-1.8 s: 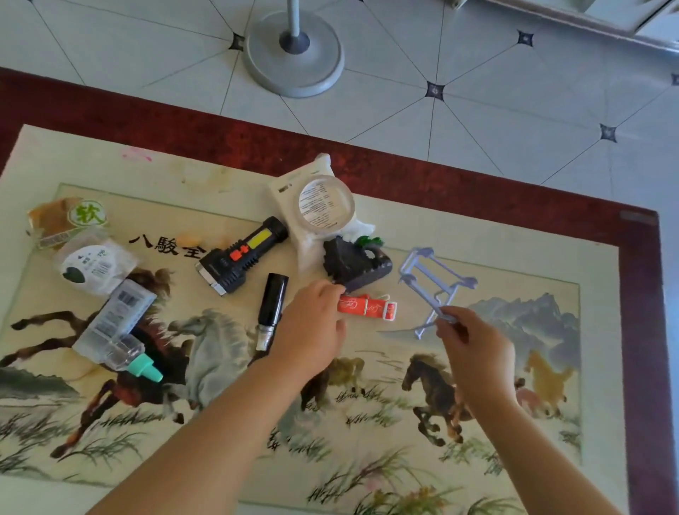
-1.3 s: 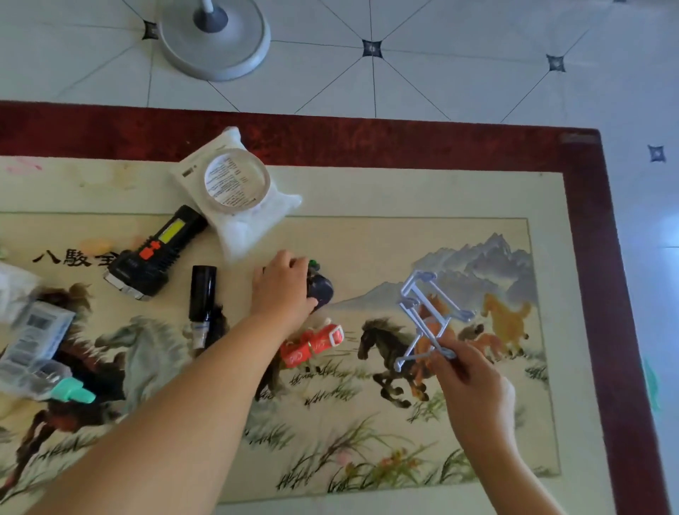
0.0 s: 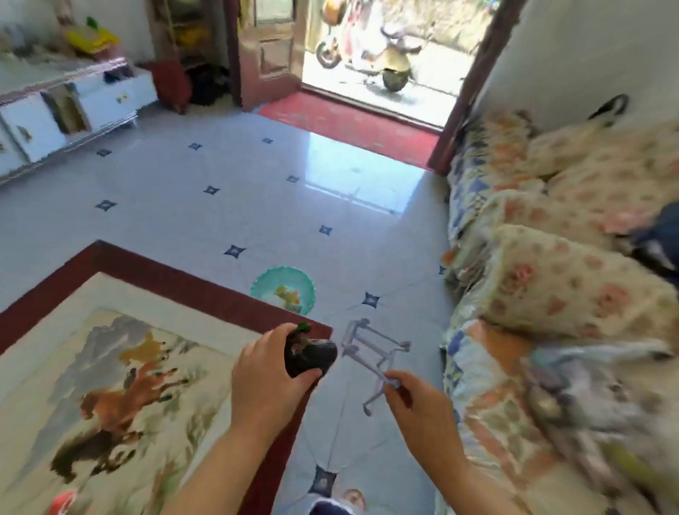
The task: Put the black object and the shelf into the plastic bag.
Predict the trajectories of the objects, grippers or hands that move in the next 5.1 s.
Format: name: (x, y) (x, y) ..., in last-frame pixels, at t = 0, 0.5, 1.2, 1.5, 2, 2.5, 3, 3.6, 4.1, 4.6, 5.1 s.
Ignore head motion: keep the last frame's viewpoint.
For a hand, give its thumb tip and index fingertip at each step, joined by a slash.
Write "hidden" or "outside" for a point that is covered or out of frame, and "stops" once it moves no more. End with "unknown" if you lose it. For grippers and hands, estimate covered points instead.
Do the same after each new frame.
black rock ornament with green trees: (309, 354) (596, 345) outside (656, 385) (626, 385) (627, 385) (637, 385) stops
small light blue plastic shelf: (373, 356) (639, 371) outside outside (646, 413) (623, 406) (631, 412) stops
clear plastic bag of items: (599, 414) (599, 414) (599, 414) (599, 414) (599, 414) (599, 414) (599, 414) (630, 399) (655, 381) (659, 375) outside
left hand: (320, 367)/(299, 325) (612, 355)/(602, 317) outside (668, 380)/(665, 361) (625, 367)/(645, 363) (633, 366)/(650, 363) (638, 375)/(656, 374) (640, 351)/(661, 348) (637, 332)/(661, 329) (641, 337)/(655, 334) (657, 352)/(675, 349)
right hand: (385, 384)/(381, 376) (661, 394)/(649, 384) outside outside (667, 421)/(657, 421) (662, 421)/(653, 418) outside outside outside outside outside

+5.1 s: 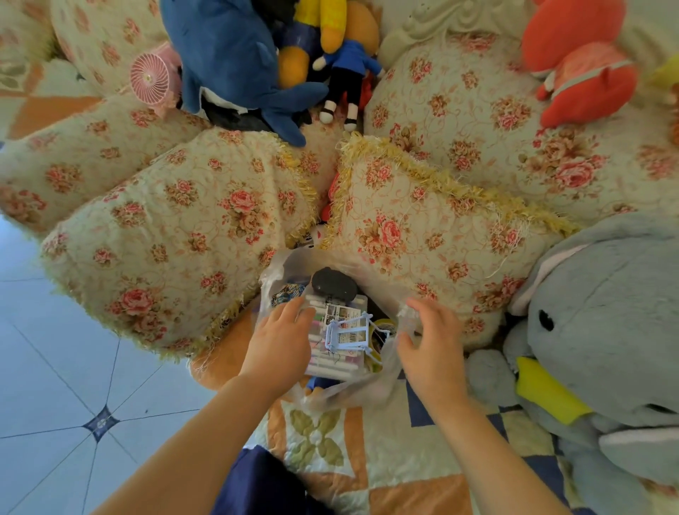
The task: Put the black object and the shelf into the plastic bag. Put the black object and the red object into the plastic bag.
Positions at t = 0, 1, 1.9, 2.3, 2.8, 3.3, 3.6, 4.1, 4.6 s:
left hand: (305, 329)/(314, 293) outside unknown
right hand: (402, 330)/(406, 299) outside unknown

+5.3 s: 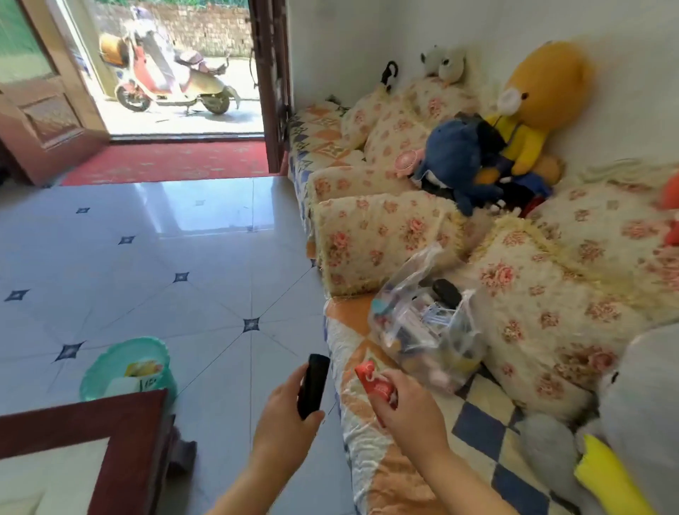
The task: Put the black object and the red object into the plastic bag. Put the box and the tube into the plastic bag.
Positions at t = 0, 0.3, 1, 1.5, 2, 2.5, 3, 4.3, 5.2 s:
small red packet: (377, 383) (445, 345) (459, 295) (447, 305) (439, 307) stops
slim black bottle with silver end: (313, 387) (401, 332) (433, 298) (424, 296) stops
left hand: (321, 408)/(307, 358) (414, 340)/(407, 303) (441, 285)/(440, 278) (421, 279)/(419, 265) (425, 283)/(425, 269) (322, 331)/(309, 310) outside unknown
right hand: (368, 385)/(372, 375) (447, 330)/(450, 323) (457, 262)/(464, 262) (446, 271)/(452, 276) (436, 282)/(439, 275) (359, 324)/(356, 312) outside unknown

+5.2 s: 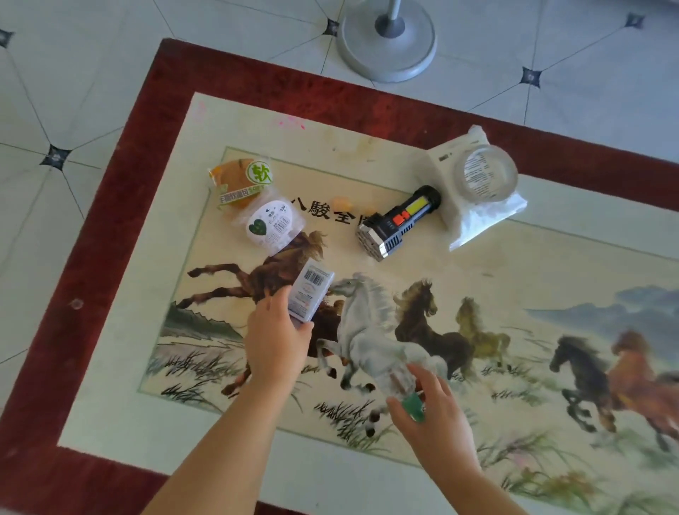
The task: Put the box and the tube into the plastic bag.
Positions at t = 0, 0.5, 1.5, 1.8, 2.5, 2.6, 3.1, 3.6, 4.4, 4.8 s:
clear flat box with barcode: (309, 292) outside hidden hidden hidden hidden hidden hidden hidden hidden
clear tube with green cap: (405, 393) outside hidden hidden hidden hidden hidden outside outside outside
left hand: (310, 321)/(287, 285) outside/(487, 468) unknown
right hand: (389, 393)/(405, 357) outside unknown

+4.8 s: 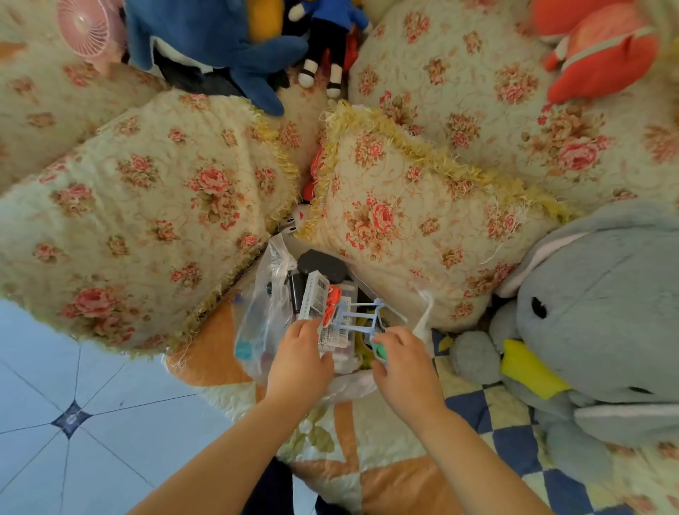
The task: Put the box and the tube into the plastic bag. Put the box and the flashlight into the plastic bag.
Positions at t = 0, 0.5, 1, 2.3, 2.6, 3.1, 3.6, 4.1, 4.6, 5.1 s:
left hand: (326, 345)/(320, 309) outside unknown
right hand: (374, 351)/(370, 329) outside outside unknown

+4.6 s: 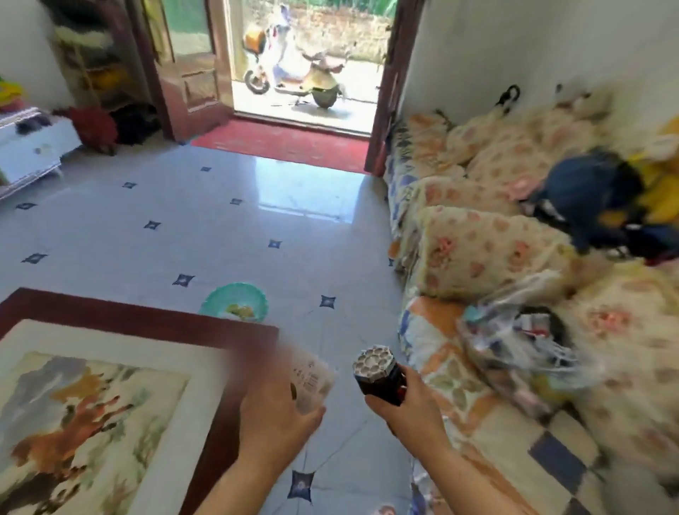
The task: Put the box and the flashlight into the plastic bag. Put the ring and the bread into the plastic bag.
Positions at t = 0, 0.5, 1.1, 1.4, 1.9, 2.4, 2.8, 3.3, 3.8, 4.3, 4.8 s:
clear box with green heart label: (309, 381) (517, 310) (567, 306) (559, 321) (559, 327) (560, 333) (560, 333) (560, 333) (560, 333) hidden hidden
black flashlight: (381, 377) (553, 339) (604, 340) (603, 346) (569, 336) (515, 315) (518, 310) (518, 310) (518, 310) hidden hidden
clear plastic bag of items: (527, 342) (527, 342) (527, 342) (527, 342) (543, 331) (554, 316) (558, 308) (566, 303) (554, 298) (554, 298) hidden
left hand: (327, 394)/(289, 338) (536, 320)/(511, 275) (583, 304)/(570, 276) (571, 316)/(568, 293) (551, 277)/(550, 258) (530, 255)/(530, 242) (536, 255)/(539, 245) (545, 269)/(546, 256) (497, 282)/(493, 266) (308, 347)/(285, 330) outside
right hand: (366, 395)/(385, 369) (551, 327)/(575, 314) (598, 308)/(629, 318) (596, 317)/(628, 320) (571, 306)/(592, 315) (530, 288)/(537, 299) (532, 302)/(535, 312) (556, 297)/(565, 302) (515, 302)/(518, 297) (341, 324)/(333, 307) outside

